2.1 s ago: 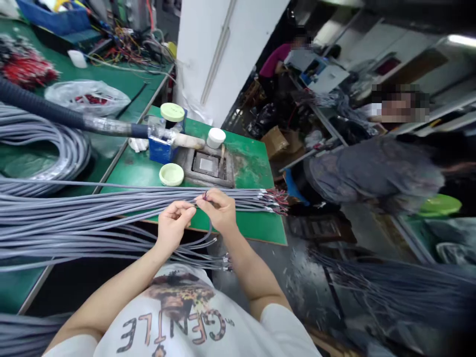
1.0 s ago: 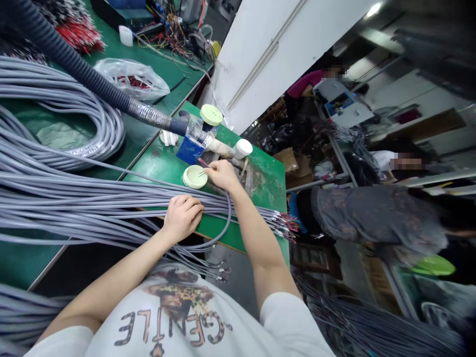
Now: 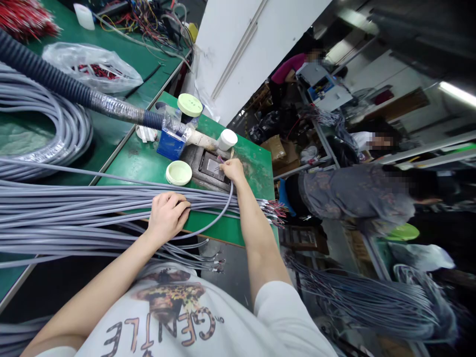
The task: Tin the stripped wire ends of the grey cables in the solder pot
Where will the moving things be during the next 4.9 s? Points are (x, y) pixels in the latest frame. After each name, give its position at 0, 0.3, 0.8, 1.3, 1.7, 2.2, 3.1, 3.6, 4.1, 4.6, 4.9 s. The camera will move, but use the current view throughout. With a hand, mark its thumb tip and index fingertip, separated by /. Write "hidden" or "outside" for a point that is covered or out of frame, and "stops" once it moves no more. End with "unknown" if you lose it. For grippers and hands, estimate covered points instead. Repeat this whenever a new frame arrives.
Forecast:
grey cable with stripped ends: (226, 205) (229, 203) (215, 213) (215, 210) (228, 202) (227, 203) (215, 246) (217, 256) (214, 265) (206, 253) (204, 251)
left hand: (188, 209)/(190, 206) (188, 209)/(190, 206) (187, 210)/(190, 206) (187, 209)/(189, 207) (187, 209)/(190, 206) (187, 209)/(190, 206) (201, 206)/(201, 206) (210, 222)/(211, 210) (216, 241)/(216, 243) (202, 223)/(204, 223) (196, 214)/(200, 217)
right hand: (221, 167)/(220, 170) (222, 164)/(223, 171) (185, 167)/(190, 174) (189, 164)/(193, 172) (223, 162)/(224, 168) (220, 166)/(220, 169) (204, 206)/(203, 214) (217, 225)/(217, 205) (215, 222)/(214, 222) (219, 213)/(214, 213) (204, 232)/(192, 229)

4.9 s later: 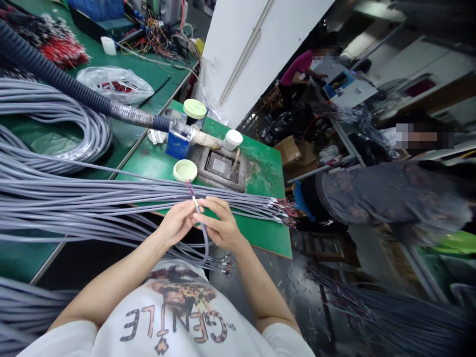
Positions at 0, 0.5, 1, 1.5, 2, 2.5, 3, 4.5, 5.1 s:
grey cable with stripped ends: (205, 238) (239, 199) (224, 182) (238, 175) (241, 174) (235, 173) (258, 203) (231, 251) (228, 243)
left hand: (197, 203)/(202, 208) (208, 297)/(235, 290) (214, 238)/(217, 235) (212, 235)/(216, 233) (213, 234)/(217, 233) (214, 233)/(216, 233) (206, 269)/(226, 278) (220, 237)/(220, 238) (217, 215)/(218, 215)
right hand: (206, 222)/(195, 217) (206, 155)/(202, 156) (191, 150)/(188, 154) (208, 144)/(205, 147) (238, 149)/(235, 152) (234, 150)/(231, 154) (244, 178)/(238, 172) (219, 244)/(215, 244) (218, 240)/(214, 251)

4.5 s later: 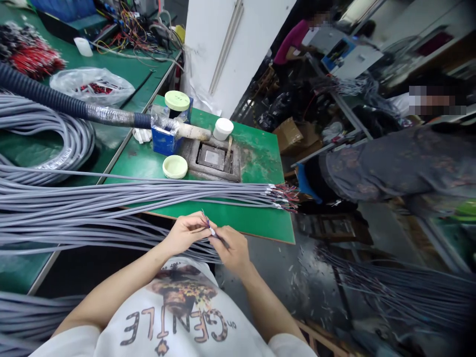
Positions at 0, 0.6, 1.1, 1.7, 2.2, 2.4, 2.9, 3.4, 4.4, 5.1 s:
grey cable with stripped ends: (224, 243) (220, 236) (215, 243) (215, 242) (214, 242) (213, 242) (213, 238) (220, 208) (216, 191) (232, 190)
left hand: (211, 231)/(212, 231) (205, 208)/(208, 208) (204, 206)/(206, 210) (204, 208)/(204, 208) (204, 208)/(204, 209) (204, 205)/(202, 208) (206, 206)/(204, 207) (199, 208)/(201, 201) stops
right hand: (211, 238)/(208, 238) (210, 233)/(208, 245) (211, 234)/(205, 241) (211, 233)/(205, 239) (210, 232)/(205, 240) (208, 232)/(205, 235) (210, 210)/(209, 209) (197, 168)/(206, 178) (183, 158)/(194, 160) (215, 156)/(223, 159)

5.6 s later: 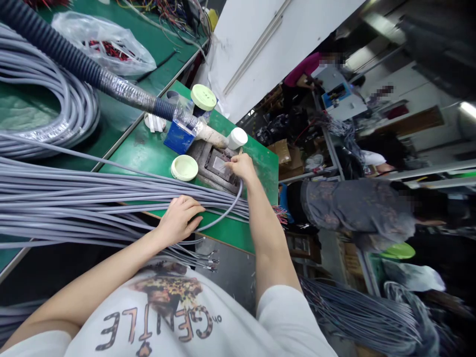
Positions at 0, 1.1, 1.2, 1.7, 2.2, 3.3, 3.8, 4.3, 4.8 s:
grey cable with stripped ends: hidden hidden (207, 264) (255, 251) (221, 253) (222, 251) (223, 248) (221, 245) (215, 247)
left hand: (201, 217)/(205, 211) (208, 209)/(211, 203) (211, 207)/(211, 203) (219, 253)/(218, 246) (222, 230)/(214, 225) (222, 231)/(211, 230) (217, 226)/(208, 226) (207, 220)/(204, 218) (207, 223)/(200, 225)

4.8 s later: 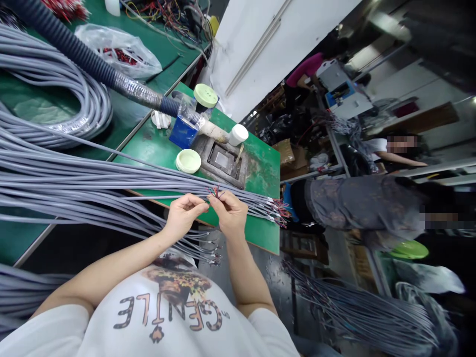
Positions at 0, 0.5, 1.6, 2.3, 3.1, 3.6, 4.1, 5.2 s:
grey cable with stripped ends: (218, 227) (216, 224) (230, 194) (231, 193) (239, 199) (226, 227) (225, 230) (206, 242)
left hand: (210, 206)/(203, 208) (195, 190)/(192, 195) (188, 188)/(187, 190) (189, 187)/(186, 188) (189, 186)/(186, 188) (211, 199)/(208, 194) (221, 211)/(220, 210) (215, 224)/(215, 228)
right hand: (210, 197)/(212, 207) (206, 191)/(210, 202) (212, 151)/(214, 158) (226, 158)/(227, 160) (231, 160)/(236, 170) (216, 191)/(220, 205) (223, 203)/(219, 197) (240, 203)/(237, 203)

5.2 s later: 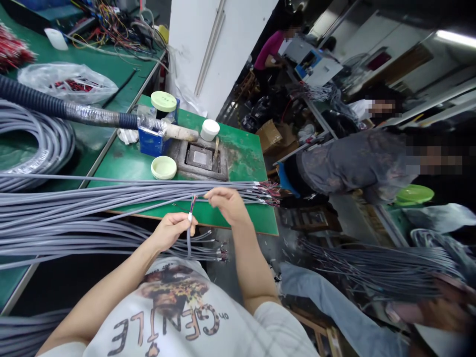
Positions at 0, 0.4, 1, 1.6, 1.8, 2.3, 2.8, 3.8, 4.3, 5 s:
grey cable with stripped ends: (189, 242) (191, 246) (191, 236) (187, 234) (190, 233) (231, 202) (207, 173) (199, 168) (201, 170) (206, 172)
left hand: (192, 223)/(197, 226) (197, 230)/(200, 232) (192, 217)/(195, 219) (179, 203)/(184, 203) (180, 201)/(183, 204) (161, 195)/(161, 188) (148, 188)/(151, 184) stops
right hand: (211, 196)/(211, 197) (208, 189)/(205, 192) (190, 198)/(193, 204) (198, 215)/(183, 212) (188, 219)/(176, 214) (213, 167)/(204, 160) (175, 139)/(175, 144) (165, 140)/(169, 148) (171, 145)/(170, 149) (179, 147)/(176, 149)

